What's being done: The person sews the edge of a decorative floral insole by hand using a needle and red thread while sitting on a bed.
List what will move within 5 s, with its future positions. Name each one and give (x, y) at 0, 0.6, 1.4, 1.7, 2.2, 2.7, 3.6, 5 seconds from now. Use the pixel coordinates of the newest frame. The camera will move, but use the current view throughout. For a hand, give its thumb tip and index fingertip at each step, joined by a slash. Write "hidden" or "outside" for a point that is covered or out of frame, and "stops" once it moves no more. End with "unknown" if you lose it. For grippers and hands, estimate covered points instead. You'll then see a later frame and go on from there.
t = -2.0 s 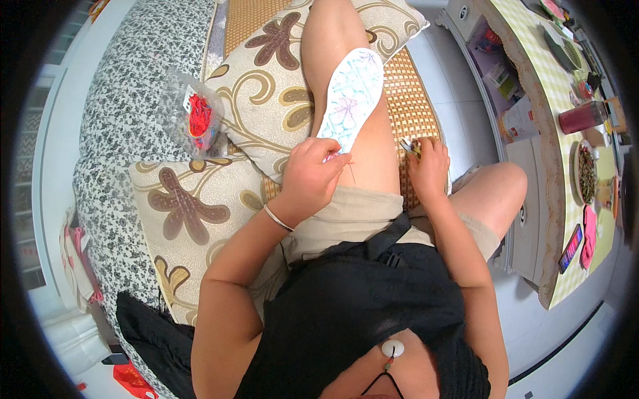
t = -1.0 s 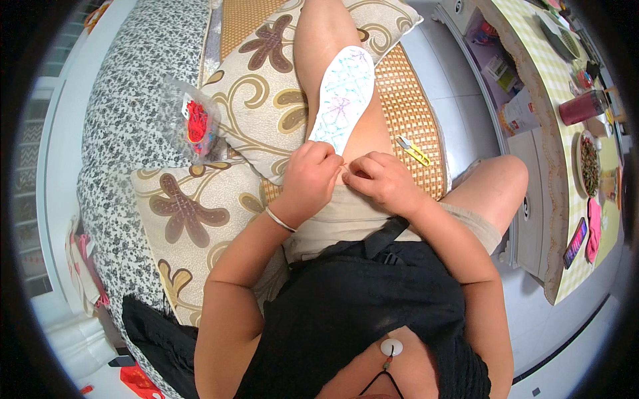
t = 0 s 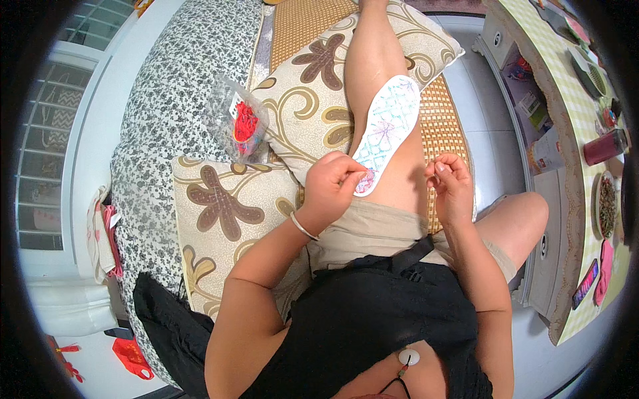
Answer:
white floral insole: (385, 132) (390, 123) (385, 117) (372, 123) (359, 124) (427, 152) (454, 160) (436, 161)
clear bag with card of colorful threads: (243, 122) (243, 122) (243, 122) (243, 122) (243, 122) (243, 122) (243, 122) (332, 150)
left hand: (361, 173)/(359, 172) (406, 177)/(405, 172) (398, 148)/(401, 142) (369, 141)/(370, 132) (356, 143)/(347, 120) (416, 166)/(416, 156) (433, 200)/(435, 178) (300, 157)/(287, 147)
right hand: (436, 164)/(434, 159) (415, 185)/(411, 183) (590, 247)/(589, 247) (585, 237)/(591, 248) (565, 225)/(568, 222) (468, 160)/(462, 151) (468, 148)/(466, 145) (467, 154)/(466, 154)

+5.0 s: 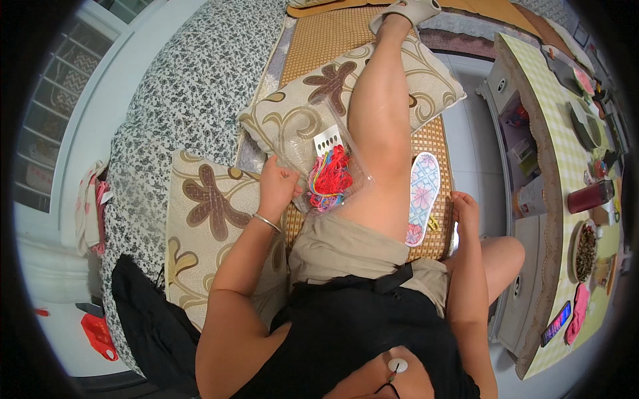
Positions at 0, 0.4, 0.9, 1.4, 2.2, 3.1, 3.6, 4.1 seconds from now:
clear bag with card of colorful threads: (327, 172) (330, 174) (331, 175) (326, 177) (329, 179) (330, 171) (326, 165) (317, 163)
strand of red thread: hidden hidden hidden hidden (365, 172) (367, 200) (476, 197) (484, 207)
left hand: (297, 173)/(286, 161) (324, 158)/(303, 136) (325, 144)/(329, 141) (314, 149)/(320, 139) (316, 154)/(323, 143) (310, 139)/(317, 133) (275, 116)/(280, 113) (277, 115)/(281, 110)
right hand: (454, 195)/(453, 195) (457, 201)/(456, 199) (436, 193)/(436, 183) (375, 173)/(373, 171) (375, 174)/(371, 173) (396, 198)/(395, 204) (519, 229)/(512, 235) (559, 279)/(556, 283)

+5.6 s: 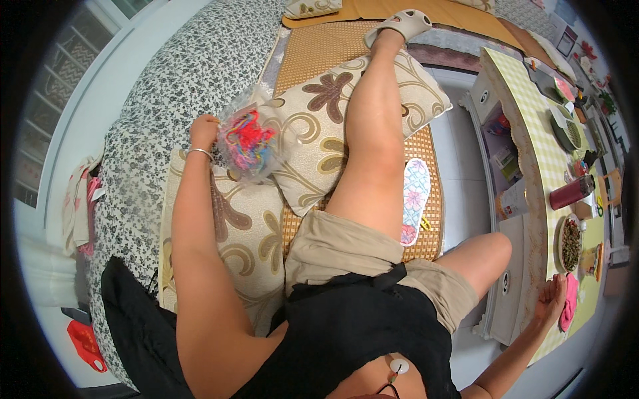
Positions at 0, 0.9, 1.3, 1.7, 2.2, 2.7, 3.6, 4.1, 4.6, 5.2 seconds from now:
sewing needle: hidden hidden hidden hidden hidden hidden (459, 157) (463, 167) stops
strand of red thread: hidden (496, 258) (479, 238) (460, 218) (486, 208) (462, 212) (458, 162) (466, 165) stops
left hand: (214, 126)/(217, 123) (347, 120)/(355, 103) (476, 241)/(484, 235) (449, 215)/(453, 209) (453, 209)/(452, 210) (457, 201)/(457, 204) (456, 154)/(456, 158) (460, 168)/(460, 168) stops
right hand: (563, 277)/(559, 279) (489, 236)/(489, 242) (467, 236)/(464, 225) (464, 226)/(459, 231) (513, 202)/(506, 203) (480, 210)/(487, 189) (462, 163)/(457, 164) (470, 166)/(466, 164) stops

